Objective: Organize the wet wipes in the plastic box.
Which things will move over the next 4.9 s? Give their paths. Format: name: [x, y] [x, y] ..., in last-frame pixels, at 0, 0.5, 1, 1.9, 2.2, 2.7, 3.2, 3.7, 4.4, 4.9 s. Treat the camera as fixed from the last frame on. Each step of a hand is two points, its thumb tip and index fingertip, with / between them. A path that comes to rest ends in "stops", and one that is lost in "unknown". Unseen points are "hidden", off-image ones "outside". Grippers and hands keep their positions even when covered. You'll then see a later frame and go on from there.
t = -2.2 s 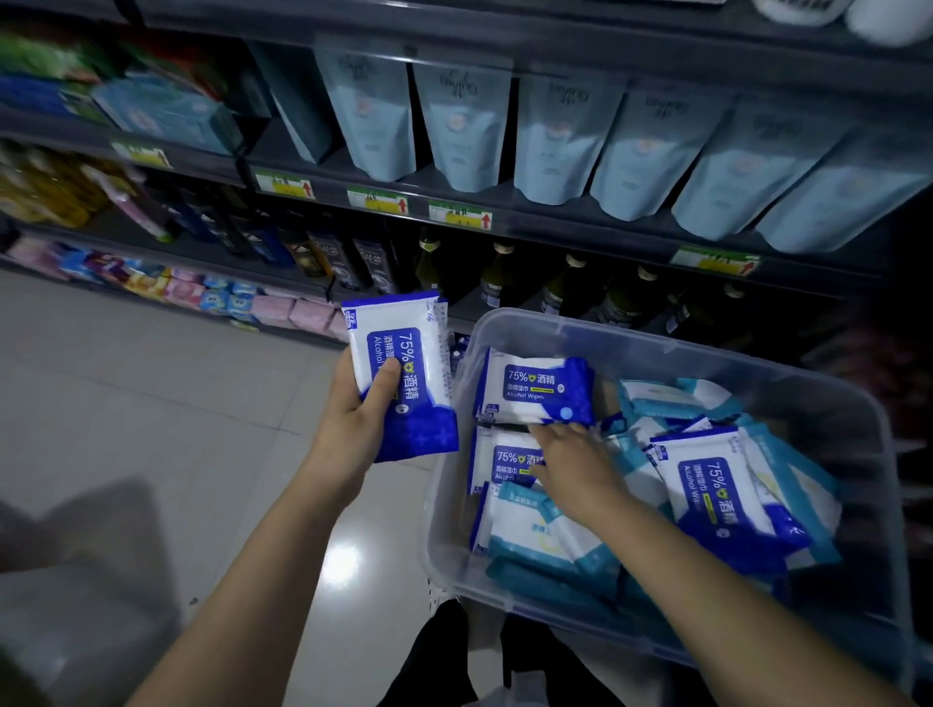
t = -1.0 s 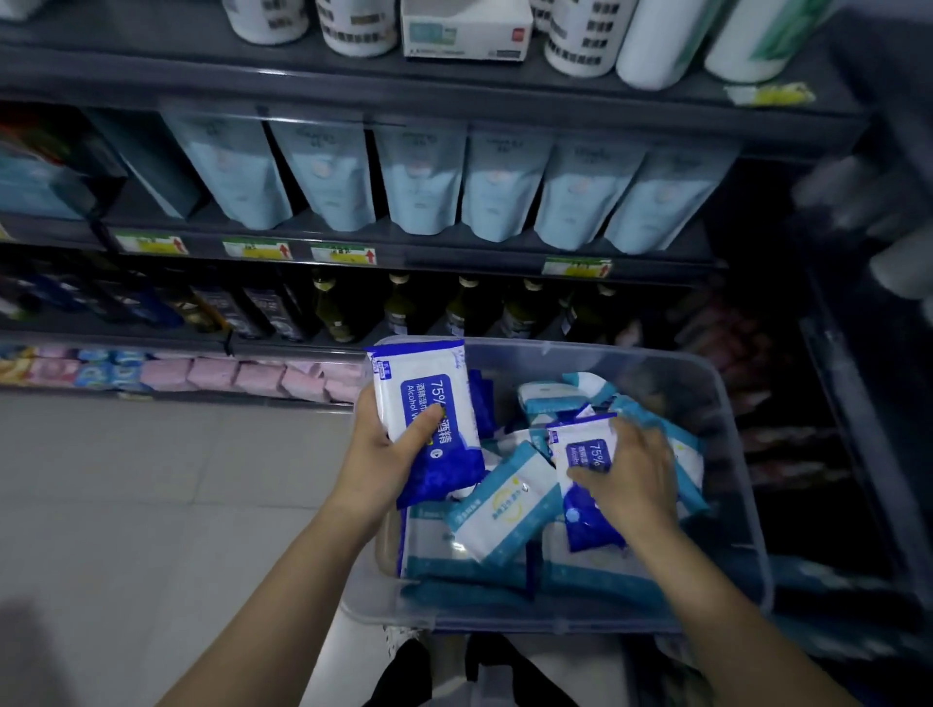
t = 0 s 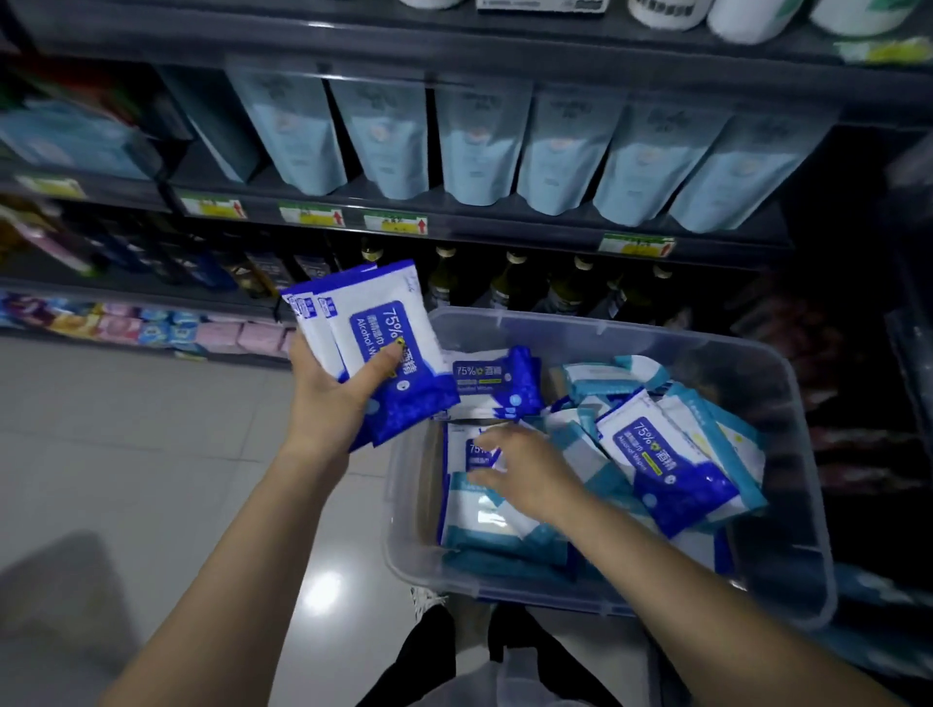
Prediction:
stack of blue alcohol wipe packs: [372, 354] [379, 368] [404, 366] [463, 376] [436, 365] [394, 375] [355, 385] [350, 391] [461, 388] [472, 400]
blue alcohol wipe pack: hidden [537, 500] [529, 498] [544, 517] [544, 517] [530, 511] [485, 494] [480, 508] [572, 371] hidden
left hand: [397, 347]/[344, 321] [393, 364]/[343, 335] [419, 360]/[368, 330] [487, 374]/[443, 340] [459, 374]/[415, 334] [413, 377]/[365, 341] [376, 388]/[327, 357] [369, 394]/[320, 362] [477, 384]/[441, 341] [501, 395]/[457, 352]
right hand: [468, 468]/[476, 438] [536, 446]/[548, 412] [492, 486]/[500, 443] [488, 365]/[482, 339] [521, 419]/[517, 416] [531, 480]/[524, 454] [456, 487]/[451, 419] [470, 508]/[468, 469] [578, 349]/[558, 329] [473, 359]/[482, 332]

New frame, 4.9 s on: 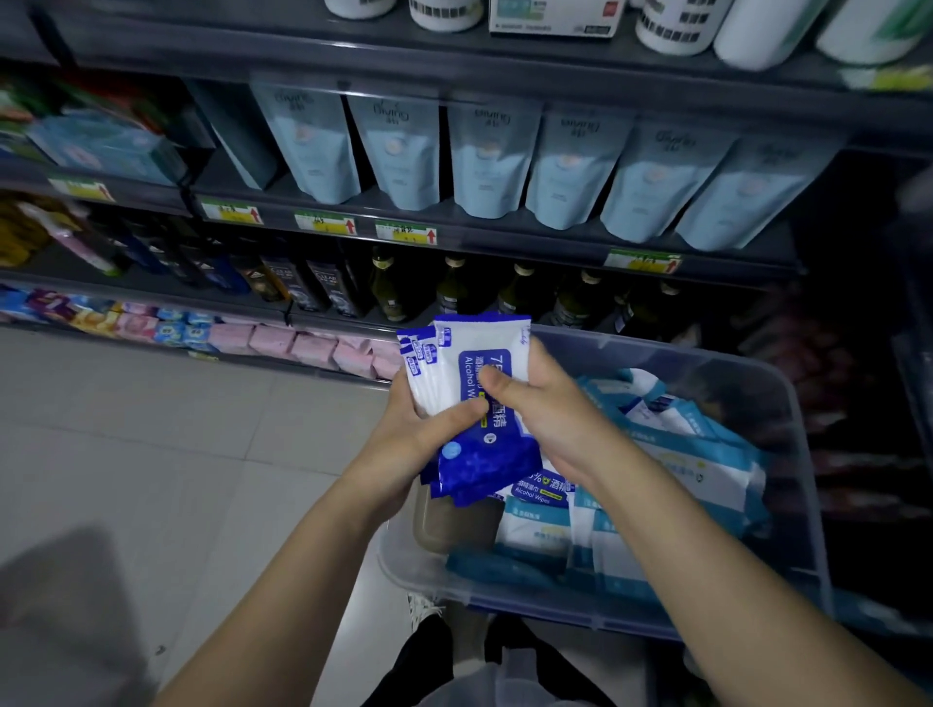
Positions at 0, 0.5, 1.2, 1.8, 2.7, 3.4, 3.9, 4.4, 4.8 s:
stack of blue alcohol wipe packs: [469, 408] [388, 385] [361, 401] [340, 401] [459, 401] [544, 495] [496, 488] [456, 487] [451, 489]
blue alcohol wipe pack: [542, 485] [511, 469] [495, 482] [482, 486] [542, 389] hidden hidden hidden hidden
left hand: [496, 403]/[457, 361] [397, 379]/[366, 355] [375, 398]/[341, 372] [350, 398]/[327, 371] [481, 402]/[454, 361] [552, 496]/[529, 431] [479, 423]/[504, 435] [444, 478]/[432, 425] [420, 437]/[408, 377]
right hand: [471, 367]/[482, 341] [522, 470]/[512, 424] [475, 484]/[455, 443] [465, 479]/[462, 462] [551, 334]/[557, 314] [554, 434]/[525, 436] [490, 442]/[483, 439] [450, 444]/[457, 434] [462, 439]/[472, 420]

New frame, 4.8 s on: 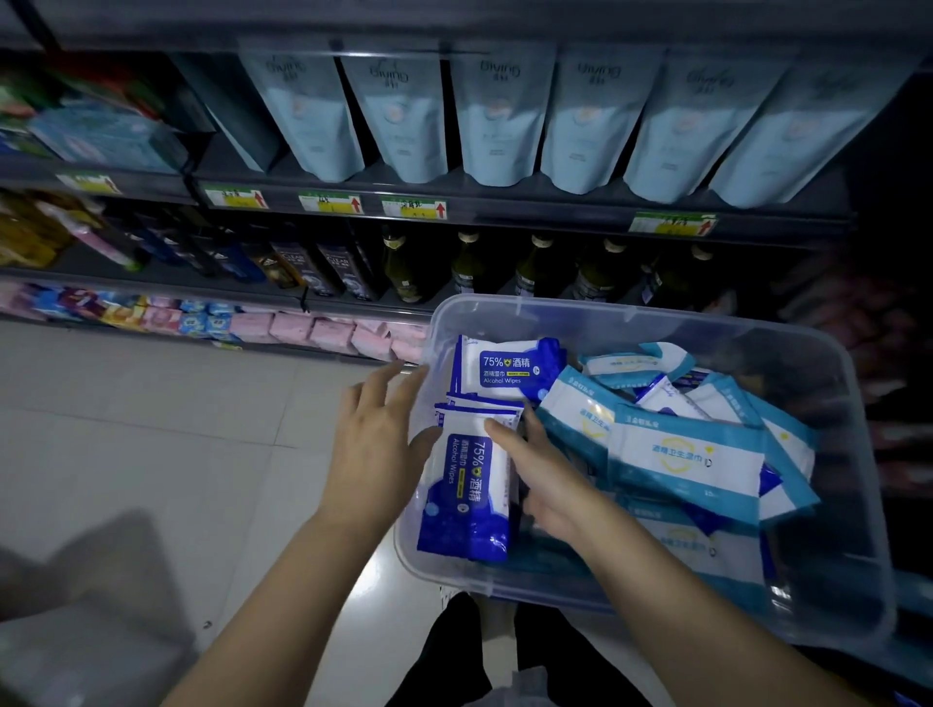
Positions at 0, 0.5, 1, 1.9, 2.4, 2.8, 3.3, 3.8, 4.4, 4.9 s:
stack of blue alcohol wipe packs: [468, 478] [476, 480] [489, 497] [499, 519] stops
stack of teal wipe packs: [679, 459] [679, 459] [658, 456] [622, 436] [644, 417] [555, 385] [567, 457] [627, 503] [512, 506] [545, 496]
teal wipe pack: [688, 551] [688, 551] [688, 551] [688, 551] [688, 551] [675, 557] [700, 506] hidden hidden hidden
teal wipe pack: hidden hidden hidden hidden hidden hidden [656, 536] [656, 536] [654, 528] [630, 441]
left hand: [434, 424]/[419, 362] [453, 424]/[447, 365] [512, 441]/[520, 400] [533, 401]/[536, 361] [645, 403]/[614, 366] [544, 356]/[525, 335] [557, 414]/[535, 397] [610, 457]/[536, 422] [496, 452]/[428, 438] [517, 417]/[456, 392]
right hand: [479, 424]/[489, 404] [469, 437]/[483, 411] [637, 447]/[640, 383] [596, 406]/[616, 400] [641, 361]/[654, 369] [653, 554]/[629, 492] [667, 454]/[698, 447] [647, 417]/[642, 424] [644, 537]/[628, 469] [629, 409]/[633, 396]

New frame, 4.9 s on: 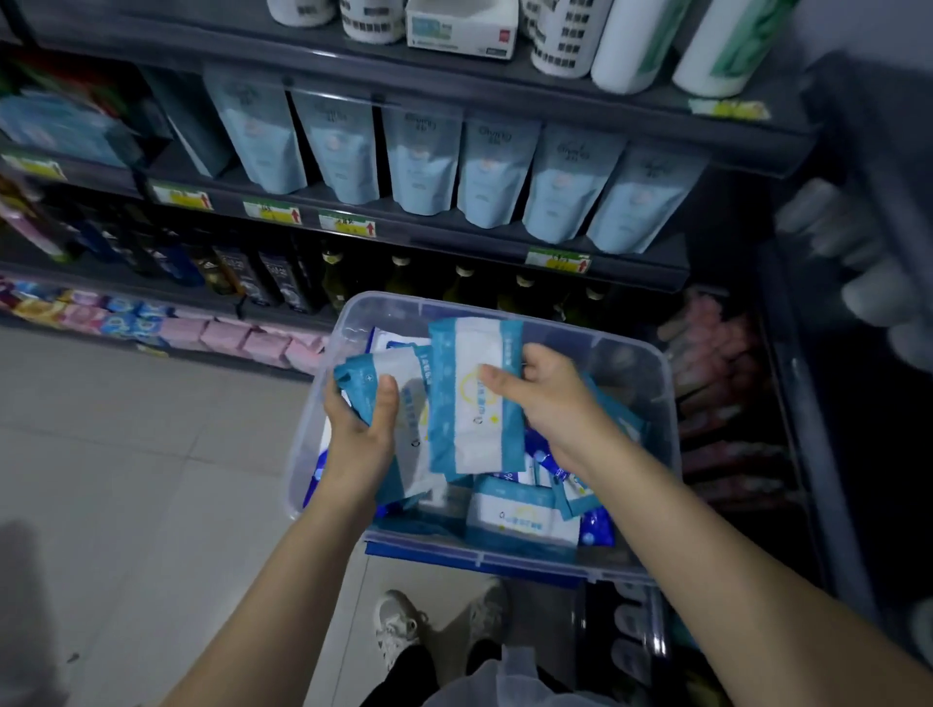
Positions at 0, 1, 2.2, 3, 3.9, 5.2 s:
stack of teal wipe packs: [397, 423] [370, 420] [318, 439] [374, 421] [323, 365] [361, 430]
teal wipe pack: [522, 518] [501, 381] hidden hidden hidden hidden
teal wipe pack: [454, 432] [454, 432] [450, 434] [455, 386] hidden hidden
left hand: [388, 370]/[348, 358] [382, 394]/[323, 373] [331, 415]/[273, 399] [393, 398]/[343, 372] [339, 358]/[295, 340] [370, 412]/[322, 397]
right hand: [475, 369]/[480, 360] [510, 368]/[509, 365] [442, 491]/[453, 461] [473, 350]/[460, 355] [445, 474]/[439, 438] [544, 372]/[544, 380]

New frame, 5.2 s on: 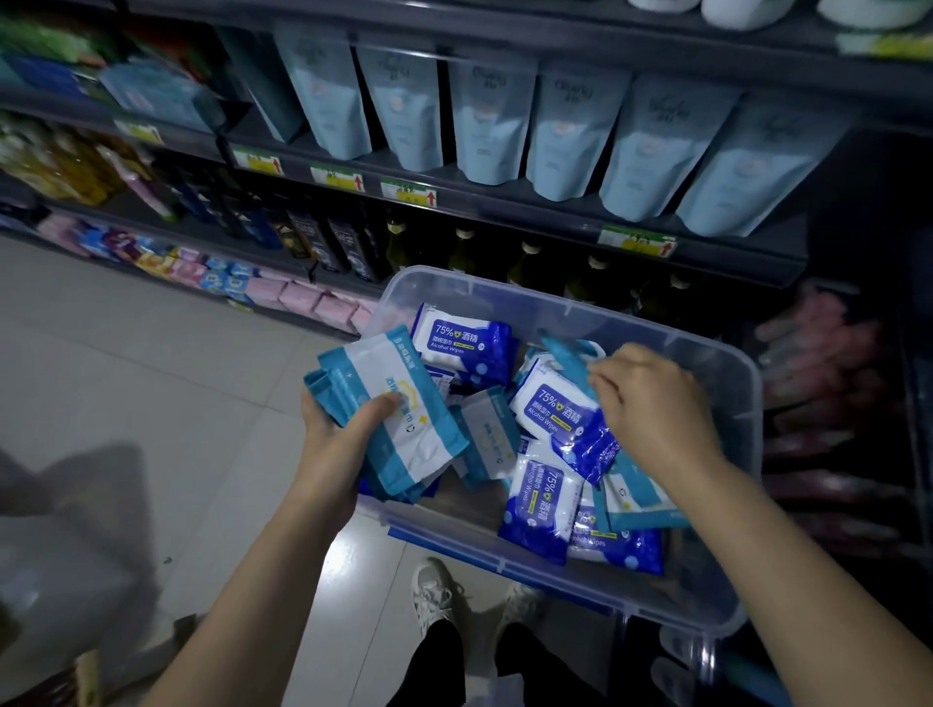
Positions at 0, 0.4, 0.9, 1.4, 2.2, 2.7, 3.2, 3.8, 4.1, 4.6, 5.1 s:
stack of teal wipe packs: [391, 411] [374, 404] [359, 403] [390, 393] [391, 403] [386, 410] [378, 413] [371, 398] [417, 405] [507, 451] [514, 452]
teal wipe pack: [576, 364] [641, 346] stops
teal wipe pack: [485, 434] [475, 434] [493, 414] [563, 390] [573, 410] hidden hidden hidden [568, 416] [600, 413] [596, 438]
blue alcohol wipe pack: hidden hidden hidden [493, 418] [492, 400] [496, 398] [455, 334] stops
blue alcohol wipe pack: [541, 504] [541, 504] [537, 519] [559, 496] [544, 497] stops
left hand: [399, 395]/[358, 372] [376, 393]/[346, 369] [361, 390]/[334, 369] [395, 380]/[368, 355] [392, 391]/[378, 370] [388, 397]/[370, 374] [377, 404]/[359, 376] [372, 390]/[359, 360] [421, 398]/[408, 366] [525, 441]/[494, 389] [526, 446]/[501, 394]
right hand: [599, 371]/[599, 379] [502, 461]/[484, 450] [494, 472]/[489, 453] [561, 458]/[562, 435] [497, 427]/[483, 414] [524, 407]/[516, 397] [451, 359]/[447, 327] [492, 382]/[455, 342] [509, 461]/[501, 456] [559, 480]/[547, 441] [556, 459]/[530, 432]

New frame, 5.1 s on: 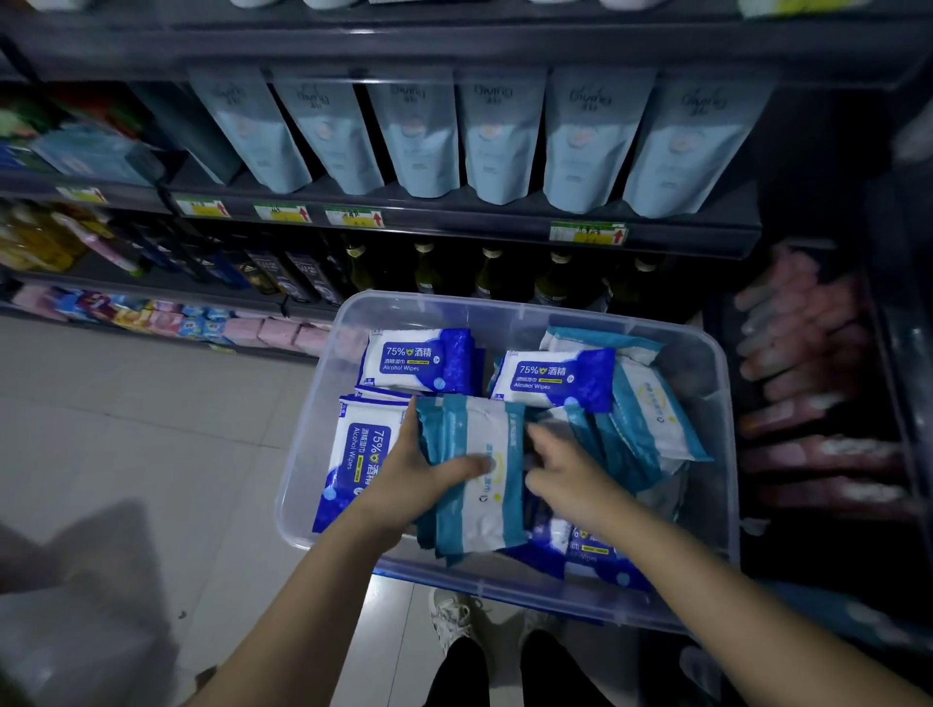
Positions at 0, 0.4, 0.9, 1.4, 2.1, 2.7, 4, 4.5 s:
stack of teal wipe packs: [474, 474] [469, 501] [424, 468] [414, 468] [426, 497] stops
blue alcohol wipe pack: [542, 539] [542, 539] [542, 539] [542, 539] [501, 500] [515, 478] [415, 432] [416, 416]
blue alcohol wipe pack: [605, 557] [605, 557] [605, 557] [605, 557] [605, 557] [605, 557] [556, 542] [485, 450]
left hand: [487, 466]/[458, 414] [495, 486]/[468, 430] [366, 450]/[347, 404] [394, 458]/[343, 394] [410, 470]/[417, 434] [494, 477]/[467, 400] [415, 413]/[418, 411] [476, 433]/[456, 423]
right hand: [522, 473]/[494, 448] [462, 479]/[459, 457] [437, 434]/[468, 425] [430, 440]/[444, 434] [486, 479]/[490, 439] [544, 449]/[544, 447] [556, 526]/[556, 500] [493, 414]/[500, 418]

